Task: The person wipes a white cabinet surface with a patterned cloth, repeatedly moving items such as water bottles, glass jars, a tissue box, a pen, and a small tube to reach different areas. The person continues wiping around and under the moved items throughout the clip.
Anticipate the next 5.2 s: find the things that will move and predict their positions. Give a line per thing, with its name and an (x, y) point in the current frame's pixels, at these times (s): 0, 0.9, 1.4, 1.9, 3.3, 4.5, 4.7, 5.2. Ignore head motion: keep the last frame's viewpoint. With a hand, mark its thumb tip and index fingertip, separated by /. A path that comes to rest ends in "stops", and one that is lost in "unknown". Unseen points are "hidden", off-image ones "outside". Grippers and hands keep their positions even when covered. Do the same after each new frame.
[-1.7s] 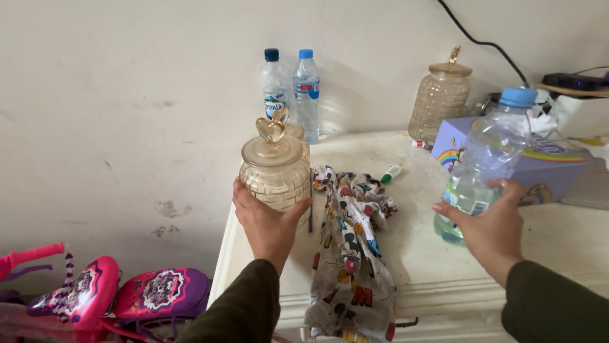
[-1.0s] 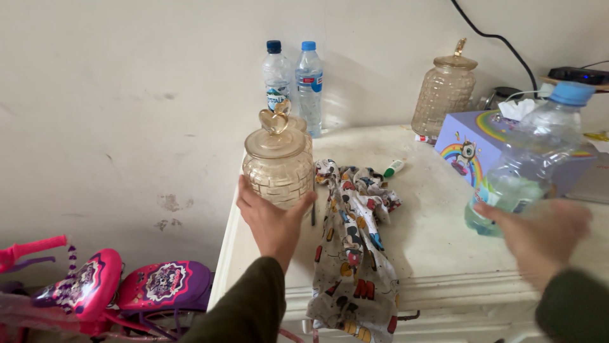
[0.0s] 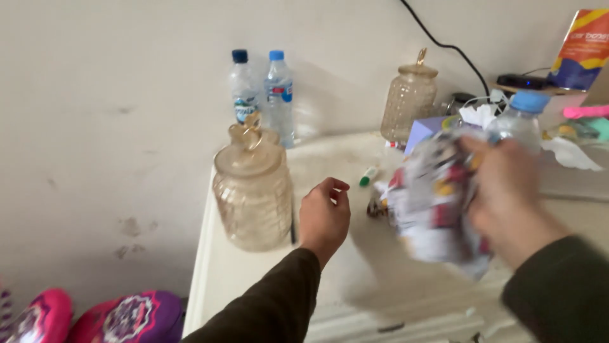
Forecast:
patterned cloth: (436, 202) (388, 154) (359, 133) (350, 141) (343, 146) (363, 180) (365, 192) (398, 228)
small white tube with green cap: (368, 176) (320, 136) (309, 135) (301, 134) (291, 135) (322, 153) (328, 162) (352, 199)
left hand: (342, 191)/(344, 189) (321, 144)/(314, 136) (312, 143)/(306, 137) (305, 142)/(298, 137) (295, 143)/(289, 142) (326, 158)/(321, 167) (331, 168)/(324, 175) (354, 207)/(343, 210)
right hand: (463, 135)/(465, 134) (369, 183)/(374, 151) (348, 144)/(348, 129) (352, 133)/(359, 135) (328, 137)/(331, 135) (333, 191)/(326, 174) (342, 200)/(335, 184) (363, 237)/(354, 219)

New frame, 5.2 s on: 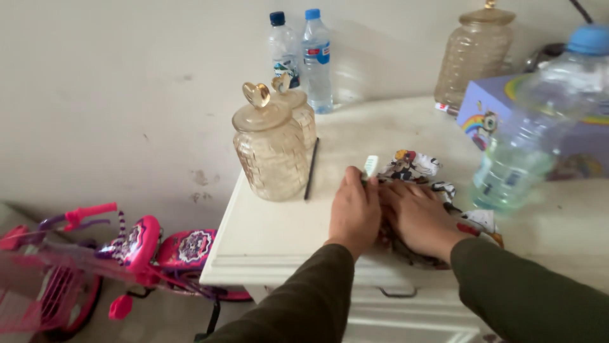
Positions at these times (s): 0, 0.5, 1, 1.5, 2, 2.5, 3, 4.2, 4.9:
patterned cloth: (423, 205) (442, 252) (383, 258) (460, 264) (262, 268) (295, 272) (397, 312) (358, 251) outside
small white tube with green cap: (369, 169) (335, 197) (308, 198) (288, 202) (188, 207) (262, 196) (273, 205) (276, 218) (276, 218)
left hand: (372, 178)/(363, 180) (338, 210)/(328, 211) (310, 211)/(302, 212) (285, 216)/(279, 221) (180, 214)/(189, 225) (244, 207)/(244, 212) (261, 218)/(254, 218) (320, 215)/(317, 209) (489, 214)/(460, 192)
right hand: (386, 211)/(380, 191) (402, 252)/(399, 221) (349, 250)/(347, 226) (432, 242)/(437, 230) (234, 265)/(236, 247) (267, 291)/(258, 267) (391, 299)/(382, 260) (340, 245)/(343, 222) outside

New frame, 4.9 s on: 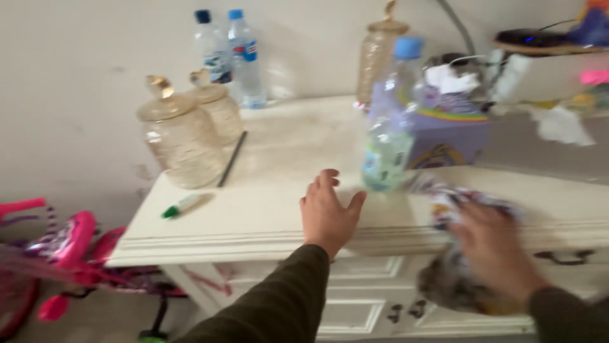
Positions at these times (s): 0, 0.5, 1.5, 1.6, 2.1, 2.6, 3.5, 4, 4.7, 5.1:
patterned cloth: (466, 238) (458, 197) (425, 231) (393, 230) (367, 189) (350, 154) (434, 249) (428, 206) (450, 201) (512, 229)
green-label water bottle: (393, 119) (391, 108) (271, 127) (259, 125) (250, 108) (245, 105) (248, 101) (250, 107) stops
left hand: (359, 196)/(340, 178) (409, 166)/(372, 142) (304, 178)/(264, 162) (295, 175)/(252, 159) (281, 160)/(235, 143) (269, 157)/(231, 141) (268, 159)/(240, 149) (299, 162)/(285, 160) (382, 143)/(398, 154) (425, 187)/(428, 210)
right hand: (453, 224)/(456, 206) (437, 170)/(442, 169) (388, 228)/(384, 203) (353, 235)/(341, 210) (354, 158)/(346, 145) (329, 165)/(343, 140) (443, 242)/(450, 231) (453, 170)/(435, 177) (478, 159)/(459, 165) (521, 154)/(494, 166)

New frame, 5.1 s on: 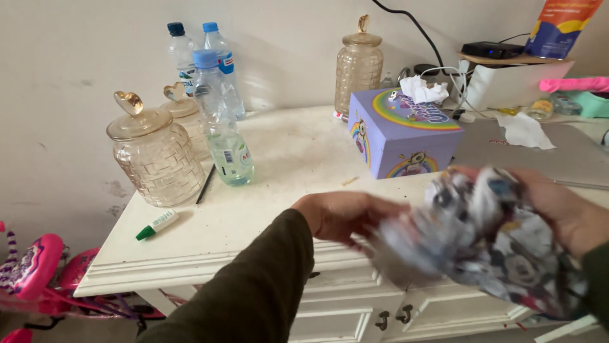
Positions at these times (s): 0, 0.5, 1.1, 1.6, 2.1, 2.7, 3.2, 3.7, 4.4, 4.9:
patterned cloth: (481, 238) (429, 211) (434, 192) (325, 184) (313, 136) (316, 112) (318, 110) (331, 127) (314, 138) (314, 138)
green-label water bottle: (221, 121) (221, 121) (221, 121) (232, 111) (245, 84) (248, 78) (258, 73) (290, 68) (282, 77) (289, 88)
left hand: (398, 198)/(402, 221) (409, 210)/(408, 203) (334, 173)/(332, 175) (262, 155)/(216, 148) (267, 118)/(235, 110) (270, 109)/(235, 103) (275, 104)/(241, 93) (295, 110)/(270, 94) (229, 118)/(206, 91) (218, 117)/(174, 85)
right hand: (488, 165)/(464, 176) (421, 168)/(412, 175) (426, 177)/(427, 152) (305, 198)/(294, 172) (302, 152)/(293, 134) (299, 121)/(294, 112) (306, 118)/(305, 102) (313, 140)/(314, 125) (267, 101)/(295, 86) (274, 110)/(294, 95)

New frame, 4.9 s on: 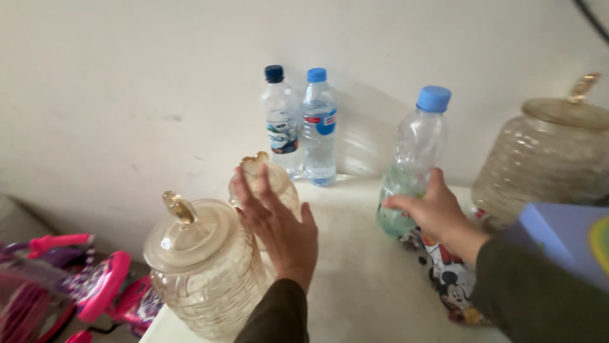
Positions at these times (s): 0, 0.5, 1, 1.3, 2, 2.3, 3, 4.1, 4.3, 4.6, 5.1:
patterned cloth: (449, 272) (449, 272) (476, 339) (424, 307) (407, 288) (411, 292) (414, 295) (378, 286) (353, 291) (329, 300) (328, 308)
green-label water bottle: (412, 164) (469, 196) stops
small glass jar with heart lid: (264, 192) (261, 194) (299, 192) (355, 189) (420, 181) (432, 172) (439, 176) stops
thin black pen: hidden hidden hidden hidden hidden hidden hidden hidden (271, 327) (305, 293) (293, 306)
left hand: (307, 204)/(259, 165) (300, 198)/(221, 186) (334, 199)/(268, 180) (388, 206)/(330, 170) (412, 216)/(386, 167) (420, 202)/(408, 182) (416, 204)/(414, 205) (359, 213)/(359, 220) (331, 285)/(323, 260) (313, 322)/(296, 311) (302, 325)/(251, 292)
right hand: (387, 200)/(418, 175) (431, 289)/(480, 230) (454, 320)/(470, 284) (411, 281)/(428, 246) (400, 288)/(410, 252) (405, 293)/(409, 252) (405, 297)/(407, 252) (363, 256)/(367, 215) (342, 269)/(337, 225) (322, 276)/(320, 235) (317, 284)/(317, 242)

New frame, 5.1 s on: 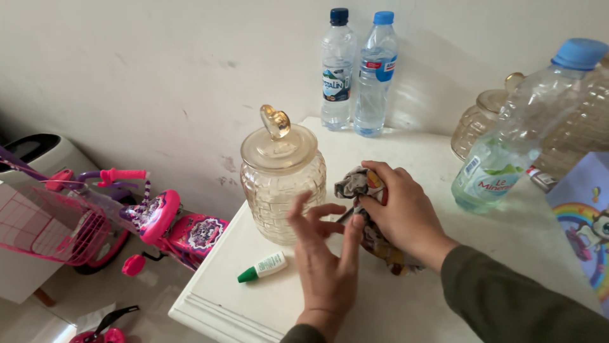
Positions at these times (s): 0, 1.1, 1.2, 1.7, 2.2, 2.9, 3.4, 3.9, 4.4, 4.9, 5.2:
patterned cloth: (373, 219) (394, 213) (402, 216) (428, 224) (427, 220) (424, 218) (451, 242) outside outside outside outside
medium glass jar with heart lid: (283, 183) (309, 158) (324, 151) (400, 122) (428, 110) (432, 102) (434, 96) stops
purple unicorn tissue box: (582, 219) (582, 219) (582, 219) (582, 219) (582, 219) (582, 219) (582, 219) (582, 219) outside outside outside
left hand: (358, 216)/(314, 191) (343, 186)/(273, 146) (356, 180)/(289, 140) (428, 154)/(363, 111) (454, 138)/(397, 93) (457, 128)/(401, 92) (431, 123)/(412, 118) (604, 213)/(572, 198) outside/(586, 184) (593, 239)/(559, 200) (543, 243)/(524, 207)
right hand: (363, 200)/(365, 166) (387, 191)/(390, 159) (397, 186)/(404, 161) (427, 198)/(441, 176) (425, 205)/(433, 174) (419, 204)/(427, 172) (442, 221)/(457, 187) outside outside outside outside

